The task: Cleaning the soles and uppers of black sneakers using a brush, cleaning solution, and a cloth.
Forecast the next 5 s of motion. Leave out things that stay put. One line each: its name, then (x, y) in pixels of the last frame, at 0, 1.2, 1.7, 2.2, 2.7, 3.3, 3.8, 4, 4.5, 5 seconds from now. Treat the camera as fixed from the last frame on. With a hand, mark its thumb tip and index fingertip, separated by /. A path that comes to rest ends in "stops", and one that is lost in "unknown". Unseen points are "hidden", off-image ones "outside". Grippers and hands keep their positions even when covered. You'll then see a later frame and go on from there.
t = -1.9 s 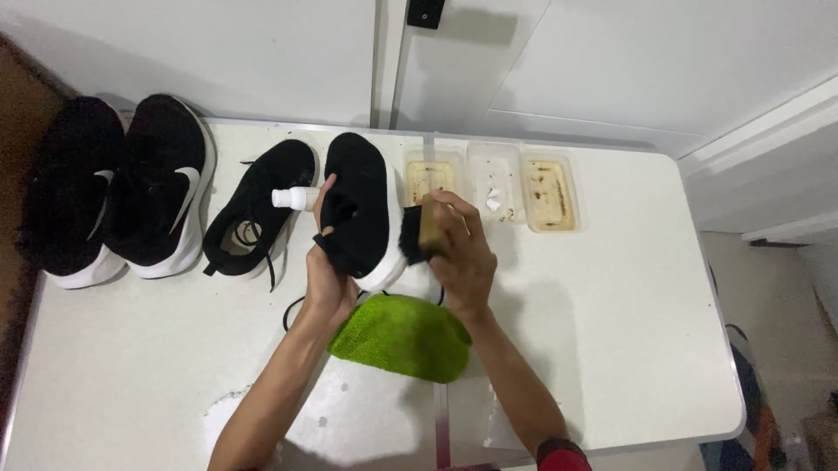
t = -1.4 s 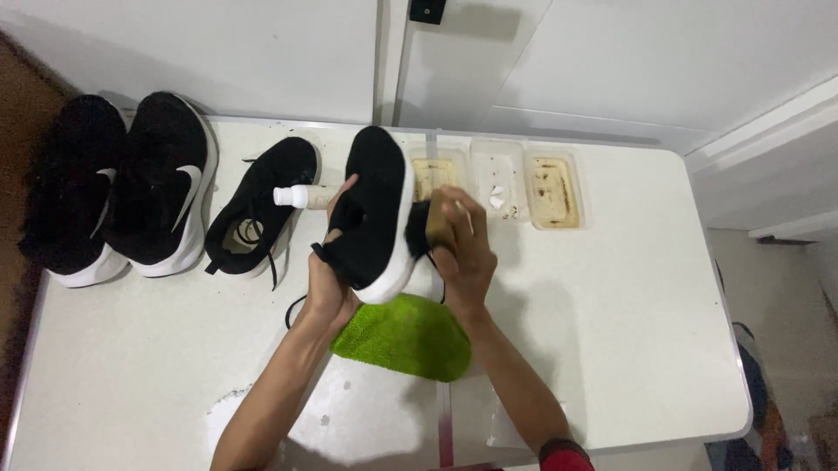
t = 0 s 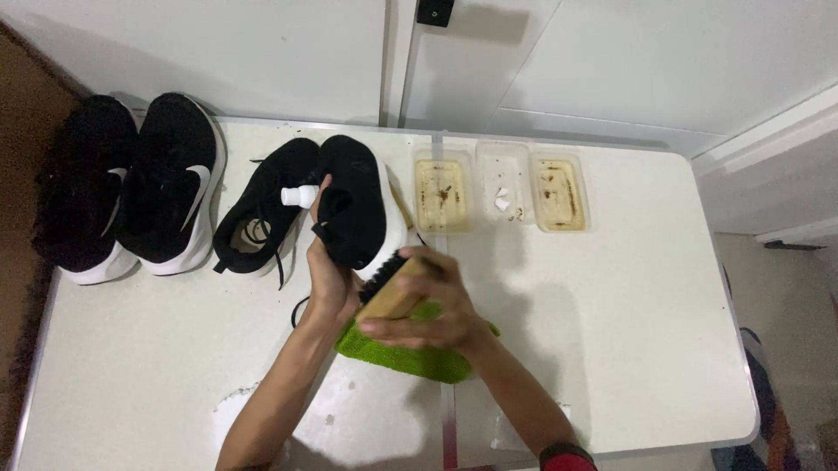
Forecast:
black sneaker with white sole: (356, 209) (388, 223) (374, 215) (382, 233) (366, 208) (354, 201) (358, 200) (373, 206) (360, 204) (314, 187)
wooden brush with black bristles: (393, 290) (472, 223) (435, 282) (489, 207) (465, 243) (490, 257) (497, 263) stops
green microfiber cloth: (406, 353) (406, 353) (406, 353) (406, 353) (406, 353) (406, 353) (406, 353) (406, 353) (440, 355) (467, 382)
left hand: (352, 229)/(353, 167) (336, 212)/(350, 190) (304, 243)/(314, 231) (306, 263)/(314, 258) (331, 251)/(336, 253) (337, 261)/(339, 268) (345, 259)/(339, 252) (361, 268)/(353, 253) (346, 255)/(343, 250) (317, 237)/(309, 236)
right hand: (369, 327)/(374, 312) (440, 277)/(450, 238) (394, 328)/(422, 305) (498, 249)/(484, 204) (462, 237)/(469, 223) (487, 275)/(491, 249) (464, 290)/(473, 247) (395, 334)/(395, 285) (422, 351)/(398, 279) (476, 380)/(436, 289)

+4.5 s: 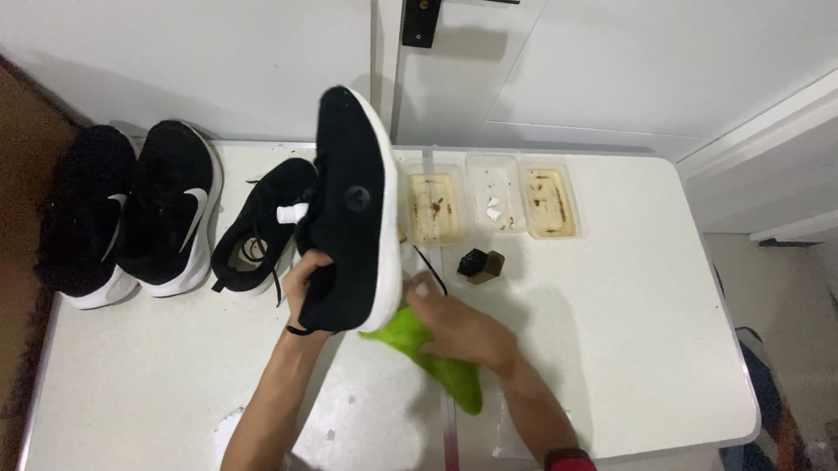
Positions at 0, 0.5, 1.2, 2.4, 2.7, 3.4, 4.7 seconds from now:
black sneaker with white sole: (352, 216) (306, 201) (376, 239) (314, 203) (378, 228) (413, 249) (357, 253)
green microfiber cloth: (429, 356) (450, 375) (430, 259) (408, 348) (419, 334) stops
left hand: (340, 267)/(337, 262) (310, 250)/(303, 249) (349, 269)/(349, 261) (314, 231)/(329, 225) (384, 249)/(380, 237) (356, 256)/(332, 297) (387, 258)/(352, 248)
right hand: (418, 358)/(392, 288) (469, 382)/(427, 294) (428, 267)/(427, 232) (406, 315)/(383, 284) (395, 333)/(417, 213) (467, 269)/(467, 211) (475, 282)/(473, 251)

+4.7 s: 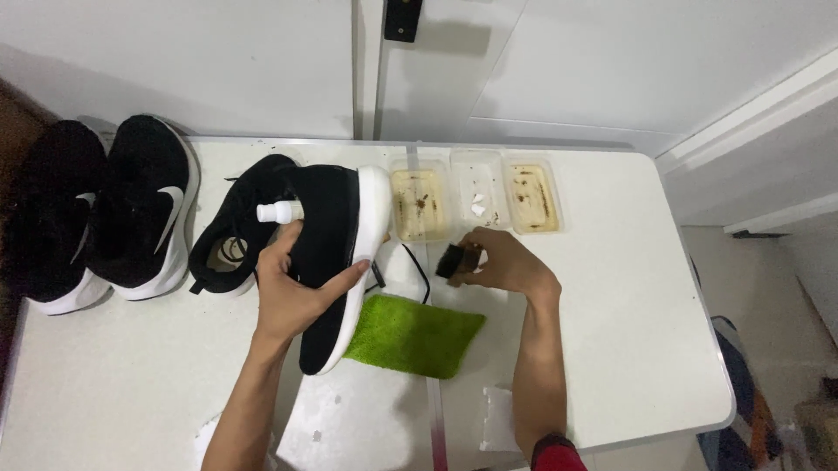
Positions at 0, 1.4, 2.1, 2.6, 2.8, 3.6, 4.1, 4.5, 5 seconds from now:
black sneaker with white sole: (340, 255) (348, 273) (340, 268) (364, 275) (359, 272) (369, 276) (345, 265) (341, 264) (380, 267)
wooden brush with black bristles: (458, 262) (431, 204) (388, 280) (451, 232) (432, 244) (465, 225) (412, 263) (439, 247) (451, 241)
left hand: (371, 260)/(335, 250) (362, 277)/(345, 250) (362, 267)/(352, 256) (378, 295)/(369, 295) (374, 287)/(363, 285) (378, 299)/(369, 299) (356, 284)/(352, 274) (355, 274)/(342, 265) (396, 280)/(361, 244)
right hand: (461, 281)/(459, 250) (433, 211)/(435, 184) (387, 310)/(376, 256) (457, 228)/(472, 196) (432, 249)/(456, 208) (471, 224)/(494, 195) (410, 265)/(432, 228) (441, 243)/(451, 213) (420, 254)/(460, 215)

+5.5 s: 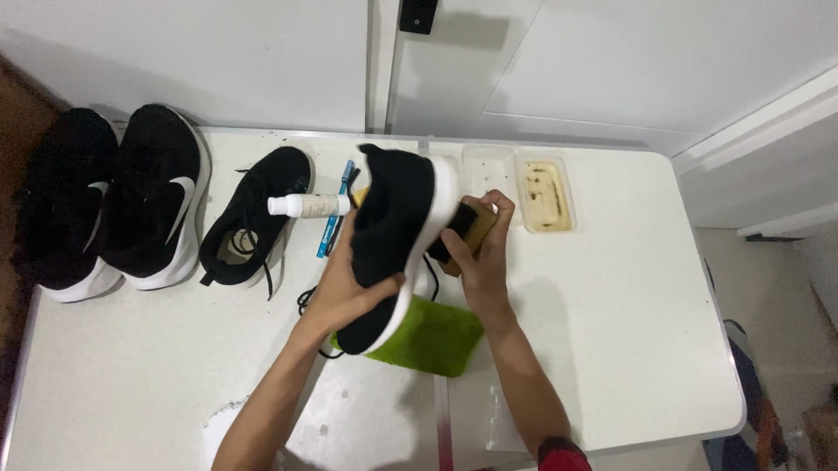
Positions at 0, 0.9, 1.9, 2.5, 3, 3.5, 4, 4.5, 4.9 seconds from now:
black sneaker with white sole: (393, 242) (383, 243) (391, 249) (375, 244) (379, 248) (364, 234) (383, 246) (360, 240) (371, 251)
wooden brush with black bristles: (462, 234) (484, 217) (496, 216) (440, 253) (461, 233) (398, 286) (461, 241) (408, 289) (447, 241)
left hand: (403, 281)/(376, 206) (384, 280)/(360, 214) (393, 290)/(369, 224) (382, 285)/(352, 215) (381, 291)/(359, 217) (376, 270)/(344, 202) (388, 279)/(371, 213) (366, 261)/(352, 224) (388, 283)/(346, 219)
right hand: (446, 235)/(482, 210) (481, 221)/(531, 198) (493, 215)/(535, 194) (430, 248)/(461, 212) (462, 222)/(489, 203) (393, 278)/(417, 247) (464, 236)/(497, 213) (398, 311)/(396, 271) (426, 258)/(449, 227)

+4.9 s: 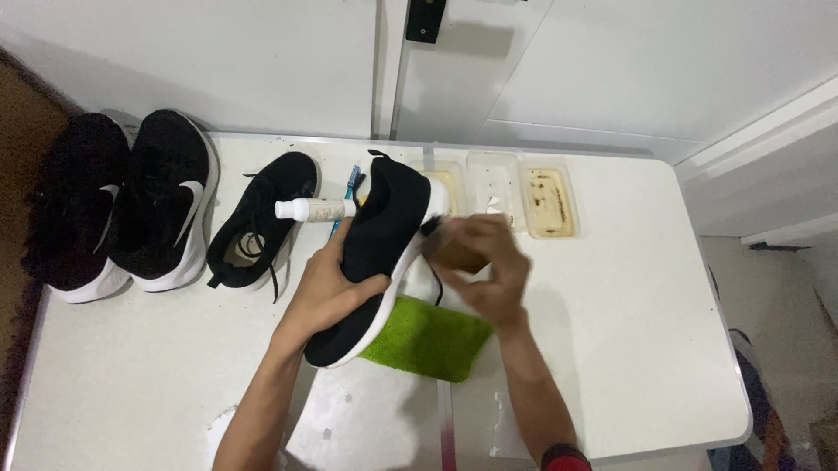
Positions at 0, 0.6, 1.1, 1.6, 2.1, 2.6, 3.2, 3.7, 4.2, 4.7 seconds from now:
black sneaker with white sole: (377, 254) (381, 256) (375, 252) (396, 272) (391, 269) (371, 262) (349, 242) (361, 251) (372, 256) (364, 253)
wooden brush with black bristles: (453, 245) (482, 229) (445, 241) (500, 207) (489, 226) (468, 232) (409, 287) (432, 253) (460, 236) (436, 258)
left hand: (394, 285)/(353, 222) (396, 293)/(359, 224) (388, 279)/(349, 216) (401, 307)/(374, 229) (394, 303)/(374, 228) (378, 291)/(356, 212) (358, 265)/(341, 230) (372, 268)/(353, 239) (387, 283)/(350, 211) (377, 280)/(342, 208)
right hand: (432, 261)/(455, 230) (468, 238)/(496, 214) (433, 259)/(436, 224) (481, 221)/(503, 182) (473, 238)/(495, 202) (453, 245)/(471, 208) (390, 308)/(397, 260) (423, 272)/(439, 225) (444, 252)/(465, 213) (425, 274)/(431, 238)

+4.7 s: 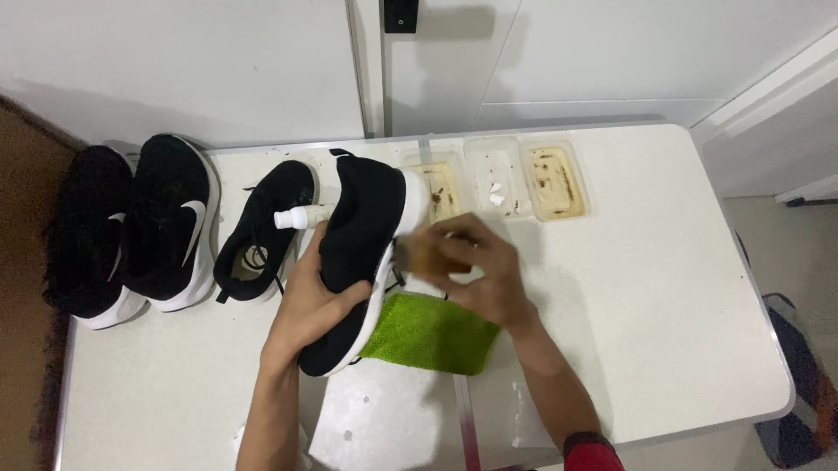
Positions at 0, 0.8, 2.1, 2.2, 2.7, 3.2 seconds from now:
black sneaker with white sole: (359, 256) (355, 250) (374, 257) (372, 258) (358, 253) (355, 274)
wooden brush with black bristles: (429, 255) (449, 241) (482, 212) (465, 220) (416, 263) (416, 286)
left hand: (373, 282)/(333, 214) (362, 282)/(333, 221) (375, 299)/(359, 230) (376, 293)/(360, 226) (348, 257)/(351, 234) (364, 253)/(342, 220)
right hand: (421, 272)/(420, 235) (436, 251)/(436, 217) (469, 225)/(493, 180) (453, 234)/(479, 192) (413, 278)/(406, 248) (405, 281)/(401, 241)

